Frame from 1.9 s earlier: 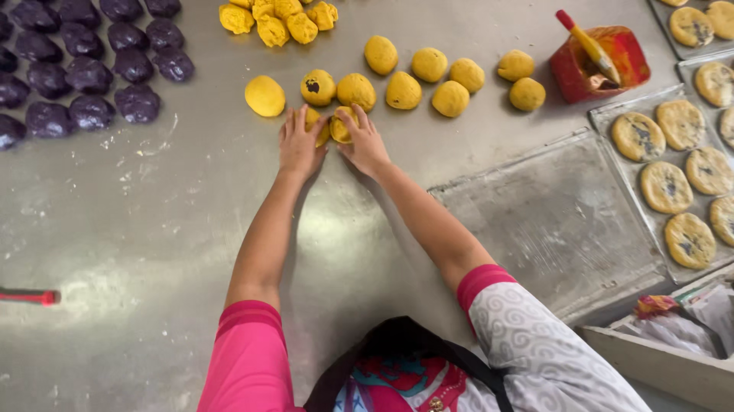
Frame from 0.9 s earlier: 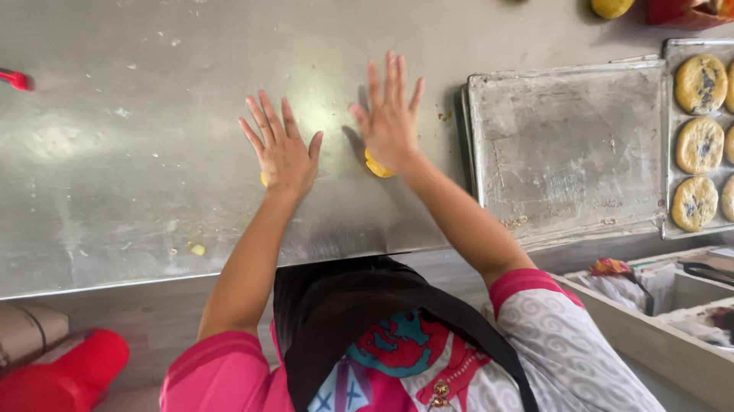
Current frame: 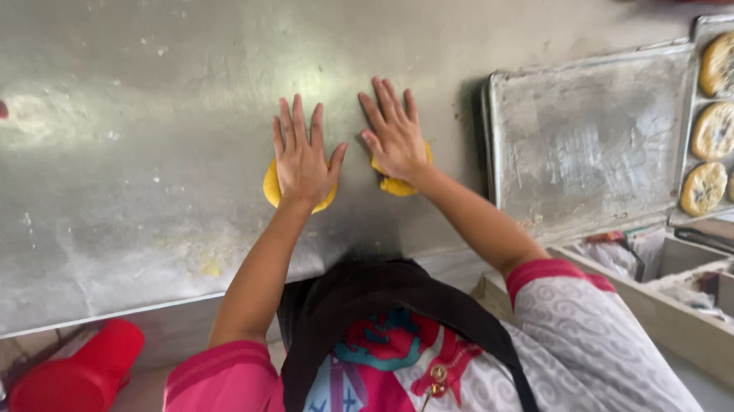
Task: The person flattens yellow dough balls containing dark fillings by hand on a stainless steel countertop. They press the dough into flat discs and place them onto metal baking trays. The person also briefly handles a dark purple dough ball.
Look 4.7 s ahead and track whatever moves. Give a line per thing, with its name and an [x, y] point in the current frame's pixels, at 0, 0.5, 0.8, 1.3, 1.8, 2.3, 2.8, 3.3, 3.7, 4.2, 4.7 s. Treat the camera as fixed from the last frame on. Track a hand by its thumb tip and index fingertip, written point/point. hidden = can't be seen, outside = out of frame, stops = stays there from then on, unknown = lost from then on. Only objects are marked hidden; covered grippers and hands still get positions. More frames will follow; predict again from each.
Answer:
yellow filled dough piece: [401, 167] [392, 166] [376, 170] [370, 169] [359, 170] [340, 180] [366, 162] [366, 150] [367, 147] [352, 157] [360, 160]
yellow filled dough piece: [299, 183] [286, 175] stops
left hand: [341, 137]/[311, 97] [383, 167]/[367, 129] [356, 153]/[346, 130] [358, 162]/[347, 143] [337, 139]/[334, 129] [327, 144]/[305, 113] [297, 153]/[293, 133] [314, 150]/[316, 136] [326, 152]/[320, 128] [340, 140]/[317, 102] [298, 162]/[274, 125]
right hand: [360, 124]/[361, 86] [396, 136]/[372, 110] [388, 140]/[361, 123] [370, 161]/[365, 136] [350, 145]/[349, 148] [333, 145]/[329, 131] [336, 139]/[330, 99] [321, 154]/[313, 111] [318, 122]/[319, 75] [332, 120]/[338, 78] [327, 171]/[323, 127]

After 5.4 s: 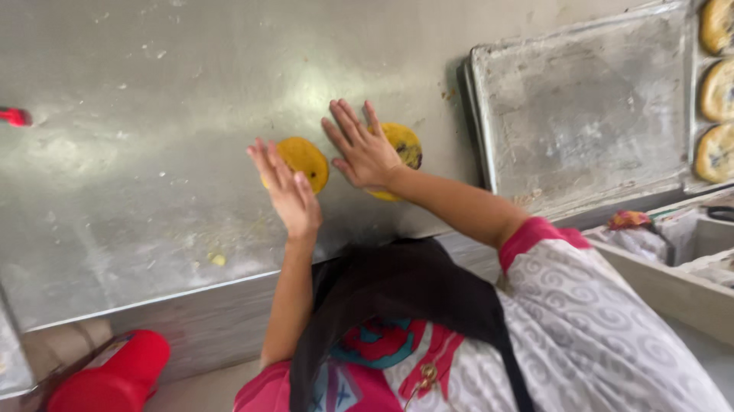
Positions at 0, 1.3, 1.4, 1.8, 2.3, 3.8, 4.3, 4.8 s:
yellow filled dough piece: [387, 160] [361, 145] [364, 138] [359, 138] [362, 156] [343, 146] [359, 177] [495, 78]
left hand: [294, 167]/[268, 139] [352, 124]/[334, 87] [352, 129]/[335, 92] [321, 147]/[308, 107] [289, 203]/[275, 157] [325, 131]/[303, 101] [355, 169]/[346, 152] [466, 104]/[456, 77]
right hand: [331, 161]/[325, 116] [350, 106]/[367, 61] [357, 134]/[375, 93] [336, 140]/[348, 96] [303, 166]/[308, 119] [369, 127]/[375, 99] [380, 173]/[380, 153] [527, 79]/[501, 70]

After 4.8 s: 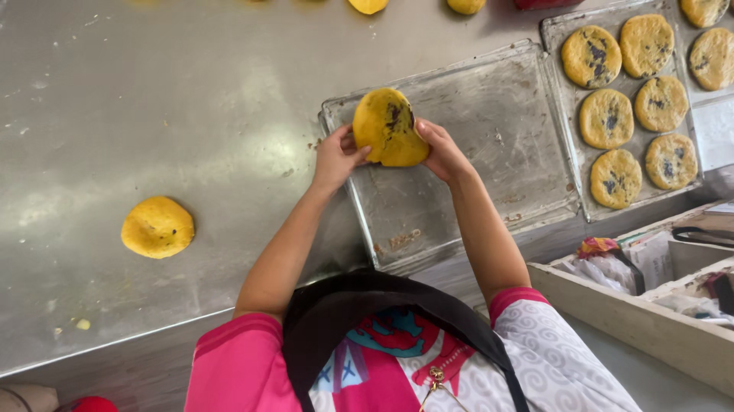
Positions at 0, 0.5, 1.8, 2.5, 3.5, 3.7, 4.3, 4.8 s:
yellow filled dough piece: [388, 128] [383, 133] [388, 121] [404, 161] stops
yellow filled dough piece: [158, 228] [158, 228] [158, 228] [158, 228] [183, 208] [179, 207] [195, 217] [211, 242]
left hand: [368, 150]/[362, 127] [366, 154]/[337, 123] [341, 144]/[311, 107] [153, 206]/[108, 182] [111, 224]/[89, 193] [112, 228]/[91, 194] [169, 238]/[135, 204] [227, 212]/[209, 179]
right hand: [414, 129]/[400, 121] [407, 133]/[413, 116] [351, 130]/[360, 87] [321, 131]/[341, 95] [164, 178]/[174, 135] [161, 178]/[174, 137] [194, 210]/[208, 170] [229, 202]/[247, 167]

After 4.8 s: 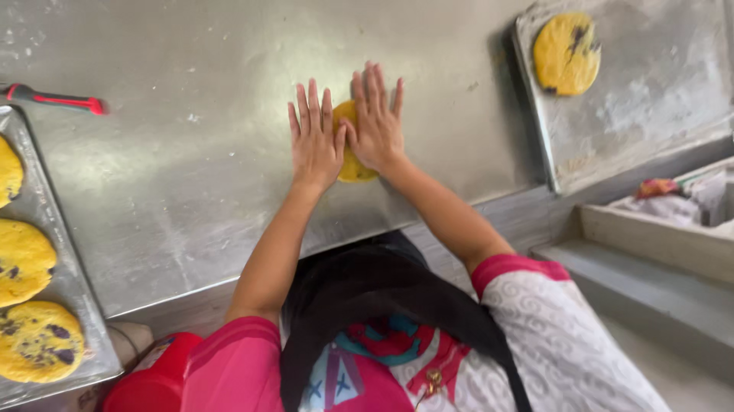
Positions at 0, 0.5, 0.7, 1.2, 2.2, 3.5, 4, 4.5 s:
yellow filled dough piece: [356, 141] [348, 144] [334, 143] [339, 99] [330, 124] [543, 162] [588, 97] [575, 103]
left hand: [344, 121]/[322, 84] [335, 114]/[313, 77] [281, 94]/[245, 58] [257, 106]/[219, 72] [289, 126]/[259, 87] [470, 151]/[470, 137] [524, 107]/[524, 71] [545, 115]/[545, 73]
right hand: [343, 111]/[360, 68] [337, 99]/[354, 54] [314, 85]/[329, 38] [290, 64]/[304, 14] [306, 87]/[326, 42] [607, 117]/[553, 95] [574, 100]/[585, 68] [542, 103]/[560, 63]

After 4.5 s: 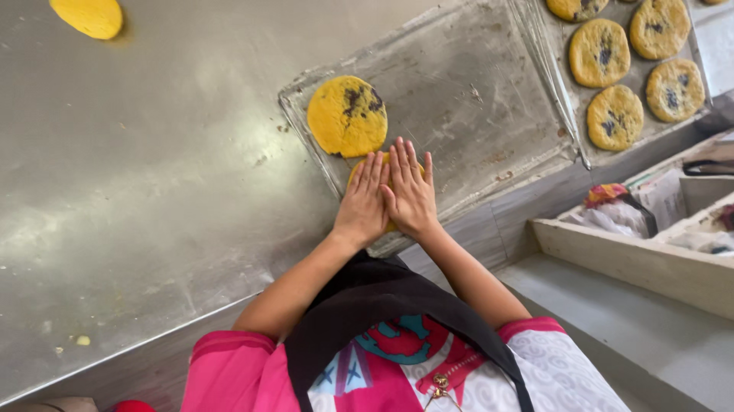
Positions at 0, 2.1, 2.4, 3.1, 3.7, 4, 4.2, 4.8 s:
yellow filled dough piece: [387, 192] hidden [237, 154] stops
yellow filled dough piece: hidden [266, 106] [226, 112] [219, 142] [216, 142] [207, 135] [207, 127] [203, 116]
yellow filled dough piece: hidden hidden [58, 108] [156, 169] [150, 169] [141, 162] [141, 154] [134, 137]
right hand: [383, 183]/[397, 146] [249, 129]/[247, 111] [216, 120]/[217, 96] [168, 119]/[179, 75] [162, 101]/[170, 62] [154, 101]/[160, 62] [161, 106]/[167, 69] [174, 112]/[173, 69]

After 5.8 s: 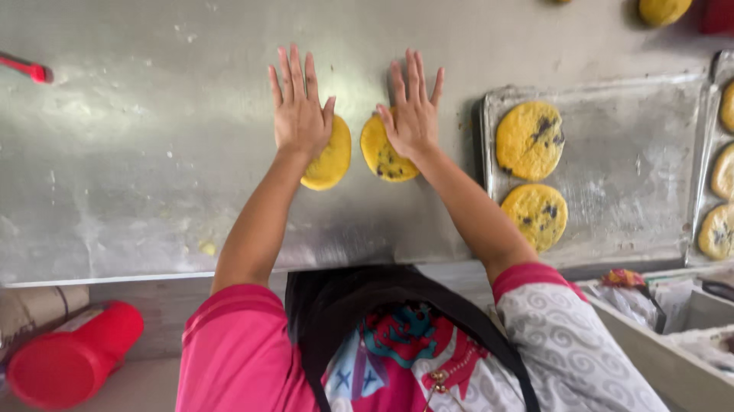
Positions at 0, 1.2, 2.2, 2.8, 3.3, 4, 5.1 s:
yellow filled dough piece: [393, 144] [412, 135] [421, 137] [420, 111] [390, 139] [378, 130] [400, 131]
yellow filled dough piece: [319, 150] [342, 139] [350, 141] [349, 114] [319, 134] stops
left hand: [329, 100]/[301, 60] [378, 85]/[353, 52] [375, 129]/[353, 89] [377, 126]/[356, 86] [381, 103]/[362, 66] [363, 108]/[346, 72] [360, 111]/[345, 70]
right hand: [378, 102]/[394, 62] [379, 85]/[403, 52] [380, 132]/[397, 92] [375, 80]/[394, 39] [376, 93]/[390, 52] [365, 101]/[385, 64] [348, 86]/[376, 49]

